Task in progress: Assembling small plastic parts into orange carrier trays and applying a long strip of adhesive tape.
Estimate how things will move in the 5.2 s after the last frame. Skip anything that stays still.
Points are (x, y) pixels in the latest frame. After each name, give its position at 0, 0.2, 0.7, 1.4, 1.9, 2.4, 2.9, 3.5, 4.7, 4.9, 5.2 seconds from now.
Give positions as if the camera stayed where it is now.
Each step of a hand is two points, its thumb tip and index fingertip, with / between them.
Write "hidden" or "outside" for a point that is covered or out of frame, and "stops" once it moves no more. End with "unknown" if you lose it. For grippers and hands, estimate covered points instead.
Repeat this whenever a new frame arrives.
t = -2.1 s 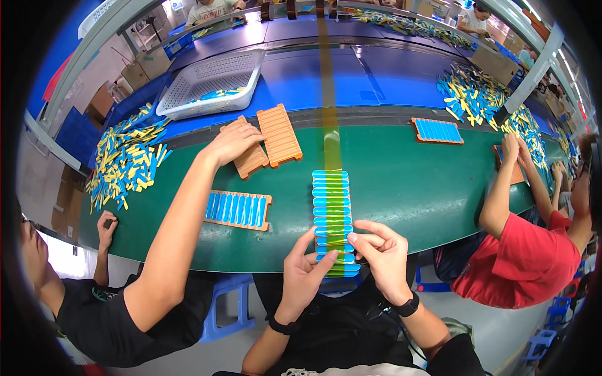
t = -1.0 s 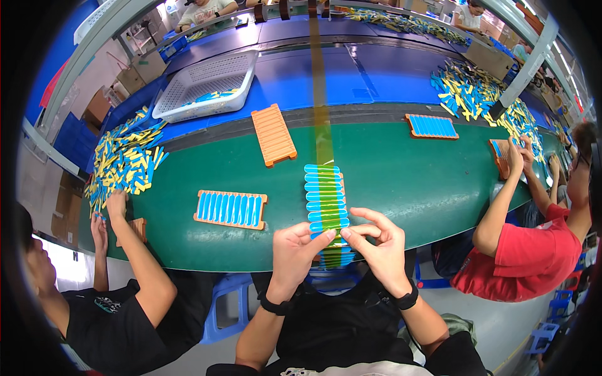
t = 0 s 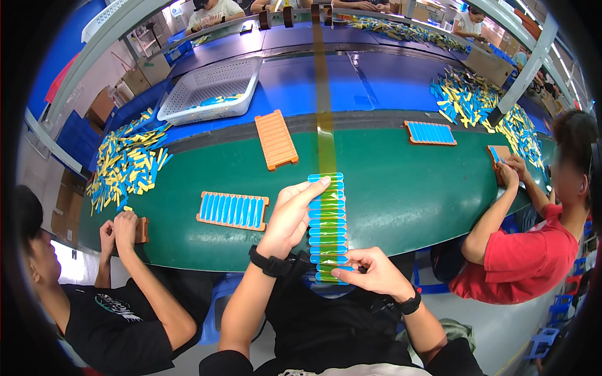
taped strip of blue plastic parts: (328, 227) (331, 225) (318, 220) (334, 272) (331, 271) (334, 273) (336, 274) (324, 274) (329, 276) (333, 276) (326, 291)
long amber adhesive tape: (325, 136) (327, 133) (314, 130) (330, 154) (323, 156) (329, 155) (329, 162) (320, 155) (325, 149) (328, 155) (323, 161)
empty orange carrier tray: hidden hidden (335, 216) (320, 159) (232, 168) stops
orange tray filled with blue parts: (232, 211) (232, 211) (232, 211) (232, 211) (230, 210) (315, 217) (355, 214) (371, 184) (379, 189) (379, 189) (363, 195)
left hand: (326, 180)/(336, 182) (331, 177)/(339, 180) (312, 180)/(324, 180) (333, 272)/(336, 273) (327, 262)/(333, 248) (332, 268)/(337, 262) (333, 266)/(339, 263) (323, 266)/(331, 262) (322, 267)/(328, 256) (330, 269)/(336, 264) (325, 287)/(329, 281)
right hand: (336, 275)/(332, 268) (341, 275)/(336, 266) (345, 253)/(331, 229) (335, 188)/(327, 169) (264, 232)/(256, 191) (351, 253)/(355, 206) (348, 260)/(379, 225) (367, 219)/(397, 180) (341, 158)/(327, 140) (403, 170)/(386, 139) (379, 191)/(367, 150)

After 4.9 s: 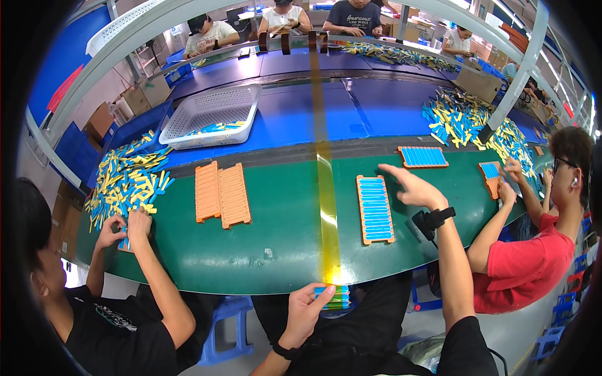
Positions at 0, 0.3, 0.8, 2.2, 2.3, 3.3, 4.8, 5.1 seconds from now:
taped strip of blue plastic parts: (334, 297) (328, 312) (329, 309) (333, 307) (334, 305) (329, 287) stops
long amber adhesive tape: (325, 183) (321, 189) (323, 188) (311, 201) (310, 199) (313, 194) (324, 188) (324, 186)
orange tray filled with blue parts: (375, 210) (360, 221) (325, 252) stops
left hand: (330, 290)/(336, 286) (326, 308)/(329, 302) (325, 302)/(333, 300) (326, 296)/(334, 299) (325, 295)/(334, 298) (302, 255)/(302, 254) (325, 176)/(318, 168) (323, 171)/(318, 163)
right hand: (397, 194)/(380, 166) (375, 215)/(362, 177) (337, 247)/(334, 191) (345, 289)/(331, 271) (345, 287)/(331, 268) (340, 266)/(334, 259) stops

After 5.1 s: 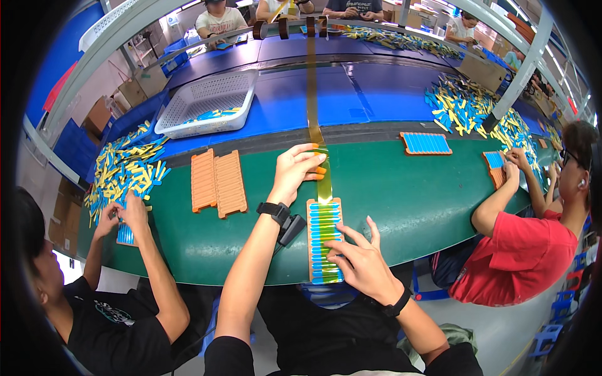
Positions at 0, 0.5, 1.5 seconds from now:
right hand: (336, 257)/(329, 245) (334, 258)/(328, 245) (333, 227)/(327, 208)

